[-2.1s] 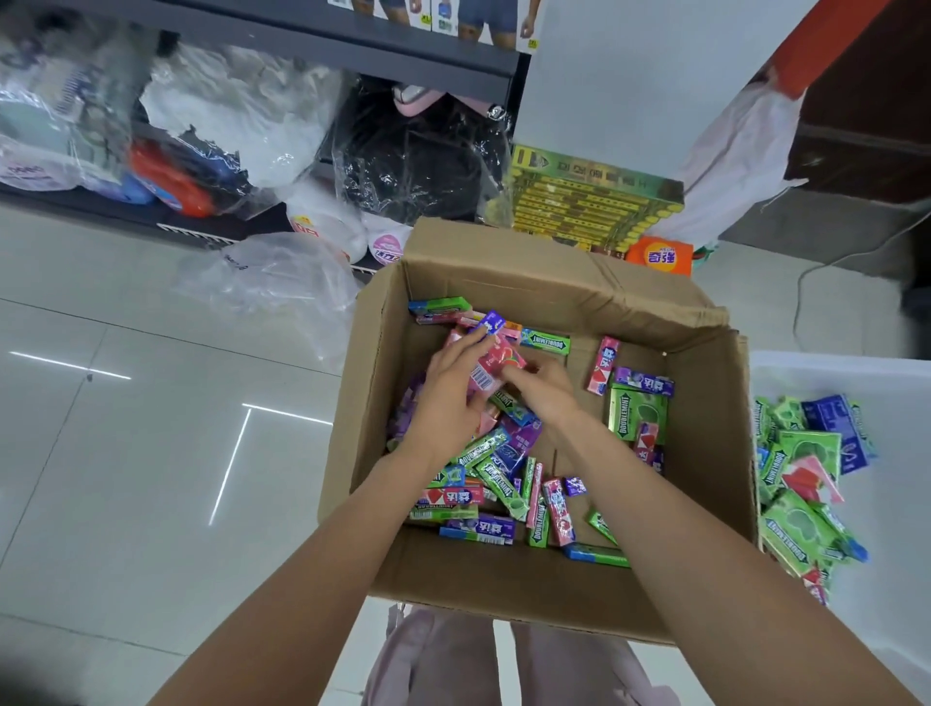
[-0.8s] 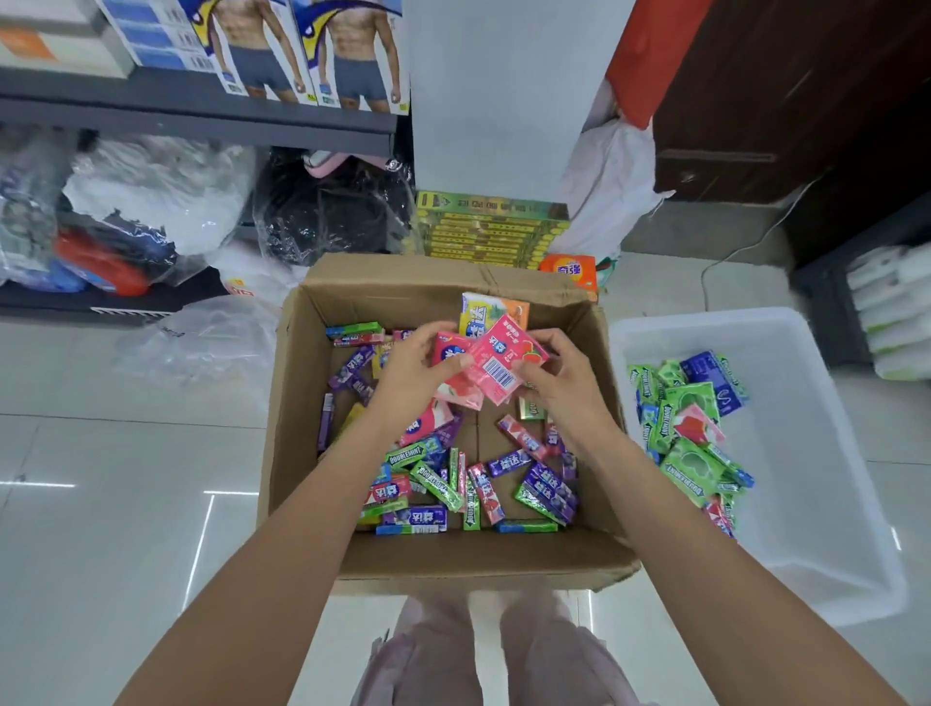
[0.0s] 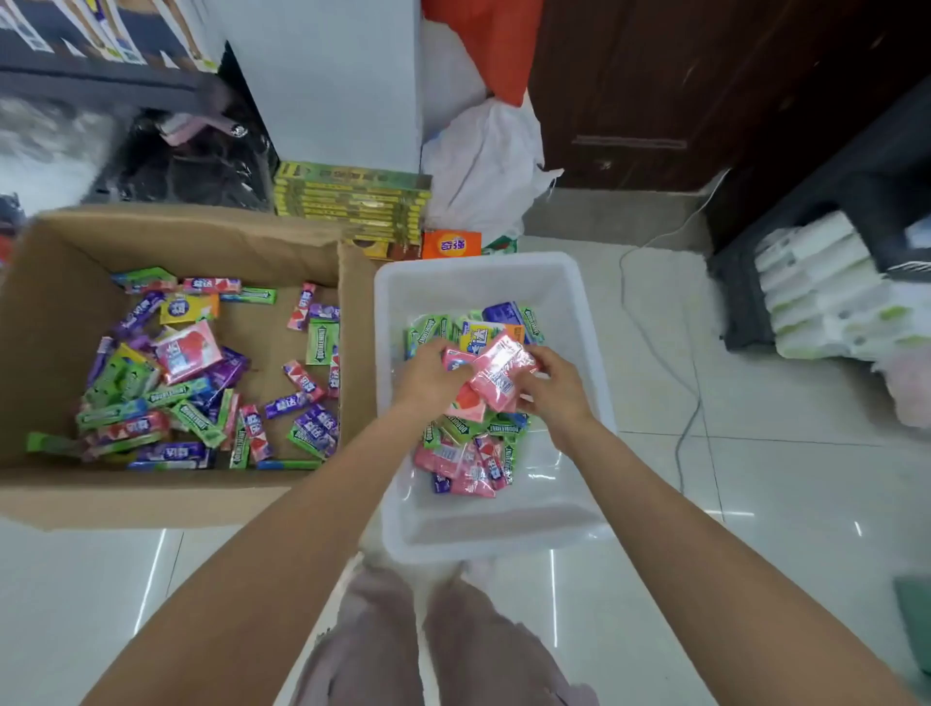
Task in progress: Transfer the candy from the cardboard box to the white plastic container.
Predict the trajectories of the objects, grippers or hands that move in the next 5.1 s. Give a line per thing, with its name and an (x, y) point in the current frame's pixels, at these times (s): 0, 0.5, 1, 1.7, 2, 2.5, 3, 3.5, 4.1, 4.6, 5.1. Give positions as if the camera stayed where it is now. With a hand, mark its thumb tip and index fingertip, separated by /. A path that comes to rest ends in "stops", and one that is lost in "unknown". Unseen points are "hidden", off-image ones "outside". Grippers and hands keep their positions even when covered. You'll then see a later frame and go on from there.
bunch of pink and yellow gum packs: (490, 370) (463, 397) (453, 394) stops
bunch of red, yellow and green gum packs: (186, 352) (186, 352) (189, 352) (191, 352) (196, 356) (207, 355) (207, 318) (351, 295) (489, 366) (446, 331) (446, 331)
left hand: (477, 365)/(458, 344) (440, 357)/(437, 338) (177, 317)/(180, 311) (176, 364)/(172, 323) (170, 372)/(169, 324) (142, 369)/(139, 328) (154, 335)/(135, 314) (323, 268)/(281, 283) (457, 348)/(437, 371) (383, 320)/(389, 307) (152, 300)/(149, 287)
right hand: (514, 376)/(515, 353) (483, 373)/(477, 340) (236, 304)/(231, 289) (192, 354)/(216, 333) (197, 362)/(214, 346) (226, 352)/(241, 346) (210, 309)/(222, 310) (365, 301)/(408, 274) (515, 382)/(523, 392) (437, 331)/(431, 317) (224, 299)/(228, 290)

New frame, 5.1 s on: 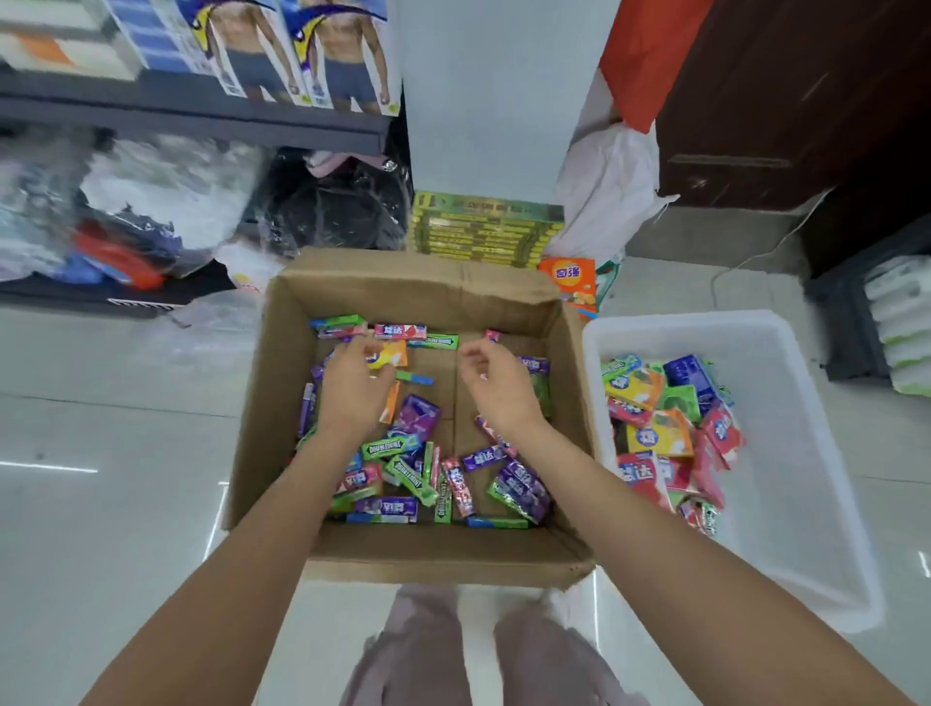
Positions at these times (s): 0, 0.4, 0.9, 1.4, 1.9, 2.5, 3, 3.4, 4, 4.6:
bunch of yellow gum pack and red and purple sticks: (387, 351) (381, 351) (382, 352) (387, 362) (390, 362) (445, 341) (688, 412) (678, 426) stops
left hand: (388, 361)/(378, 345) (360, 356)/(338, 313) (346, 353)/(341, 323) (377, 372)/(352, 355) (380, 361)/(362, 354) (439, 342)/(409, 351) (711, 405)/(678, 419) (701, 434)/(657, 422) (522, 401)/(520, 397) (383, 451)/(350, 384)
right hand: (464, 364)/(458, 352) (398, 359)/(415, 321) (408, 362)/(415, 353) (407, 374)/(421, 359) (425, 380)/(433, 371) (477, 365)/(493, 362) (731, 438)/(754, 432) (741, 455)/(728, 433) (596, 409)/(579, 395) (400, 428)/(418, 385)

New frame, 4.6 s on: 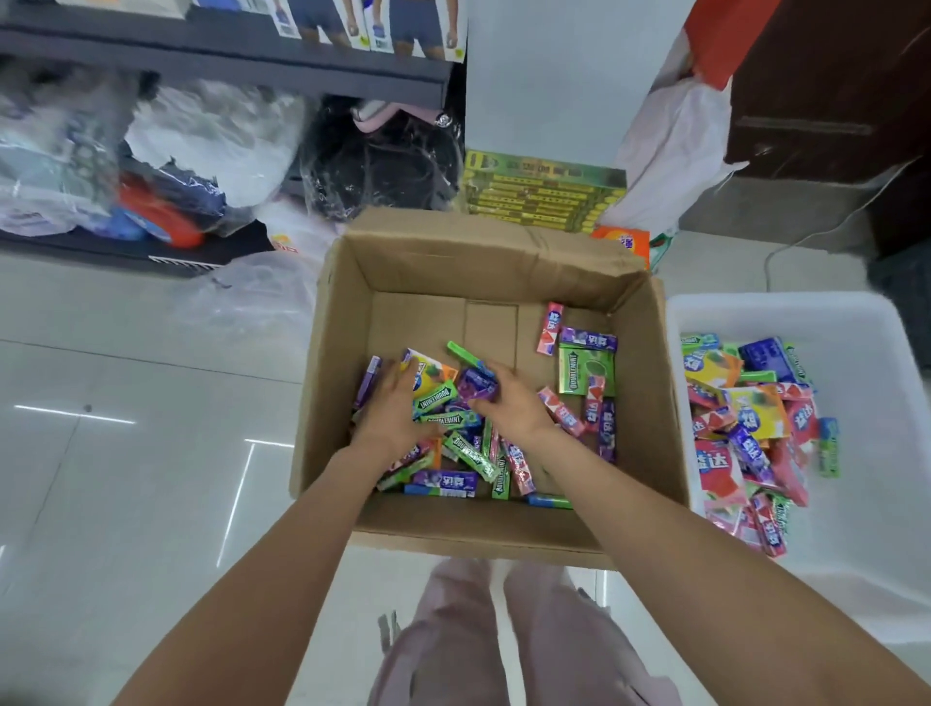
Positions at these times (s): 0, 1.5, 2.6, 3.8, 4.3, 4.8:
bunch of yellow, purple and green gum packs: (449, 381) (551, 341) (749, 372) (711, 355) stops
bunch of green Doublemint pack and gum sticks: (585, 370) hidden hidden (543, 369) (530, 368) (523, 361)
left hand: (444, 423)/(410, 352) (551, 332)/(525, 326) (795, 391)/(778, 349) (478, 377)/(471, 341) (514, 391)/(495, 374) (520, 383)/(499, 369)
right hand: (464, 401)/(480, 357) (595, 339)/(613, 325) (812, 411)/(809, 368) (525, 393)/(526, 353) (548, 386)/(565, 360) (554, 385)/(557, 368)

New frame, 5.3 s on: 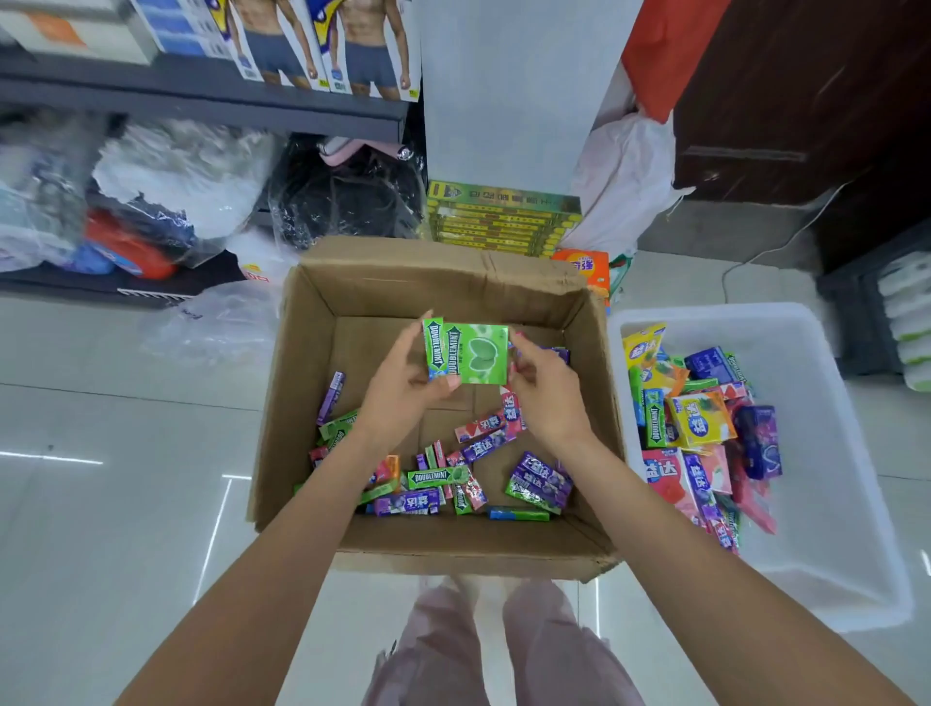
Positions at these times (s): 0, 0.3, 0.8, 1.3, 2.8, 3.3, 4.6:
bunch of green Doublemint pack and gum sticks: (470, 352) (591, 330) (741, 432) hidden (709, 440) stops
bunch of pink and purple gum sticks: (482, 437) (482, 437) (482, 437) (482, 437) (468, 410) (466, 410) (693, 433)
left hand: (461, 379)/(438, 322) (589, 363)/(559, 293) (754, 457)/(716, 393) (692, 426)/(685, 404) (402, 423)/(389, 385) (412, 411)/(399, 389) (702, 436)/(683, 408)
right hand: (513, 365)/(501, 325) (641, 352)/(641, 298) (786, 458)/(760, 423) (748, 425)/(718, 402) (468, 427)/(478, 386) (464, 418)/(472, 404) (728, 444)/(708, 421)

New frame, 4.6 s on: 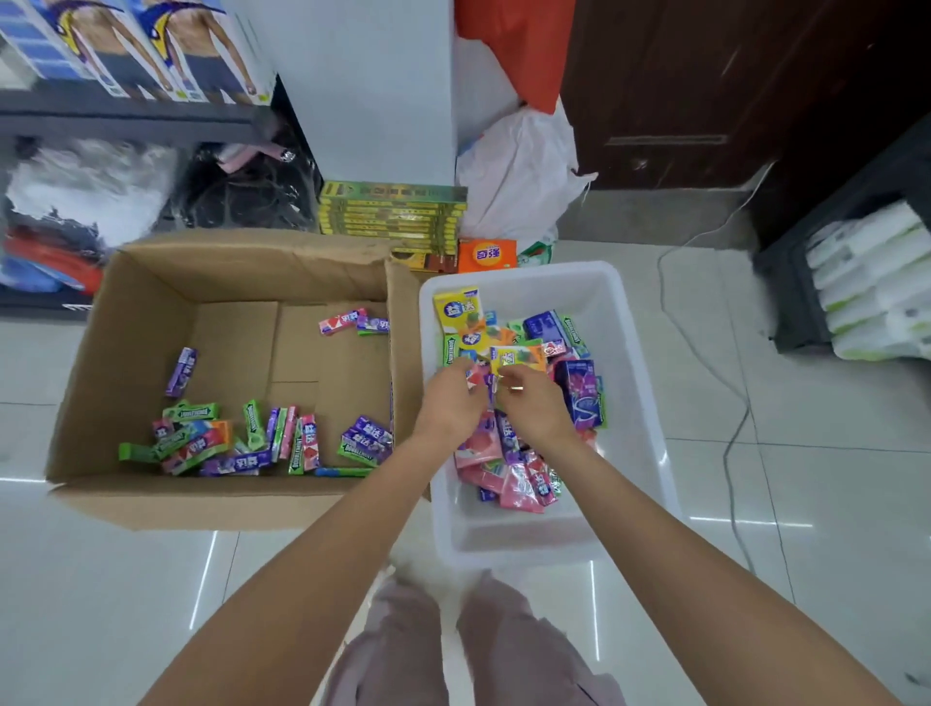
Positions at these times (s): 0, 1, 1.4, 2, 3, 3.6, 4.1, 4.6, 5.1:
bunch of pink and purple gum sticks: (487, 383) (461, 385) (461, 385) (461, 385) hidden hidden hidden hidden hidden
bunch of orange, green and red gum packs: (198, 443) (227, 433) (245, 383) (234, 381) (487, 350) stops
bunch of green, purple and pink gum sticks: hidden hidden hidden hidden hidden hidden hidden (340, 361) (305, 366)
left hand: (477, 381)/(472, 359) (213, 468)/(225, 402) (239, 404)/(236, 357) (222, 387)/(219, 375) (483, 332)/(472, 342) (400, 324)/(408, 314) (260, 356)/(282, 324) (265, 359)/(291, 337) (250, 366)/(247, 352)
right hand: (501, 387)/(496, 370) (248, 462)/(241, 402) (269, 404)/(281, 367) (259, 381)/(266, 357) (488, 357)/(498, 327) (456, 335)/(442, 310) (327, 345)/(332, 314) (357, 349)/(364, 319) (318, 358)/(313, 321)

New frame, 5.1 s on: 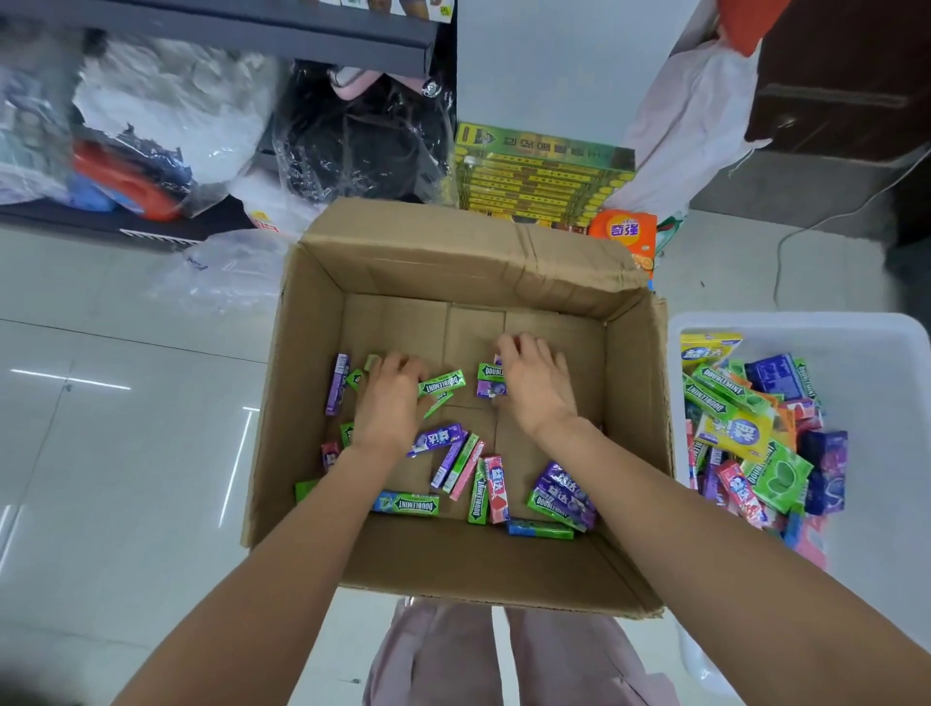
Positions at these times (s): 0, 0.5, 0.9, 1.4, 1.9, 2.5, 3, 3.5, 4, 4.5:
bunch of green, purple and pink gum sticks: (468, 381) (477, 388) (479, 393) (500, 356) (733, 380) (761, 382) (784, 384) stops
bunch of purple, green and red gum sticks: (470, 472) (470, 472) (470, 472) (470, 472) (470, 472) (470, 472) (470, 472) (456, 466) (465, 428) (464, 428)
left hand: (428, 392)/(422, 371) (437, 397)/(429, 386) (472, 392)/(458, 393) (496, 368)/(498, 360) (781, 424)/(785, 422) (776, 457)/(787, 436) (445, 467)/(447, 451) (440, 475)/(441, 447) (452, 448)/(445, 400) (445, 436)/(444, 400)
right hand: (508, 389)/(503, 341) (488, 410)/(512, 364) (497, 401)/(501, 392) (521, 368)/(511, 357) (817, 416)/(806, 414) (821, 457)/(804, 413) (535, 469)/(527, 438) (466, 478)/(471, 430) (482, 430)/(489, 409) (478, 426)/(481, 404)

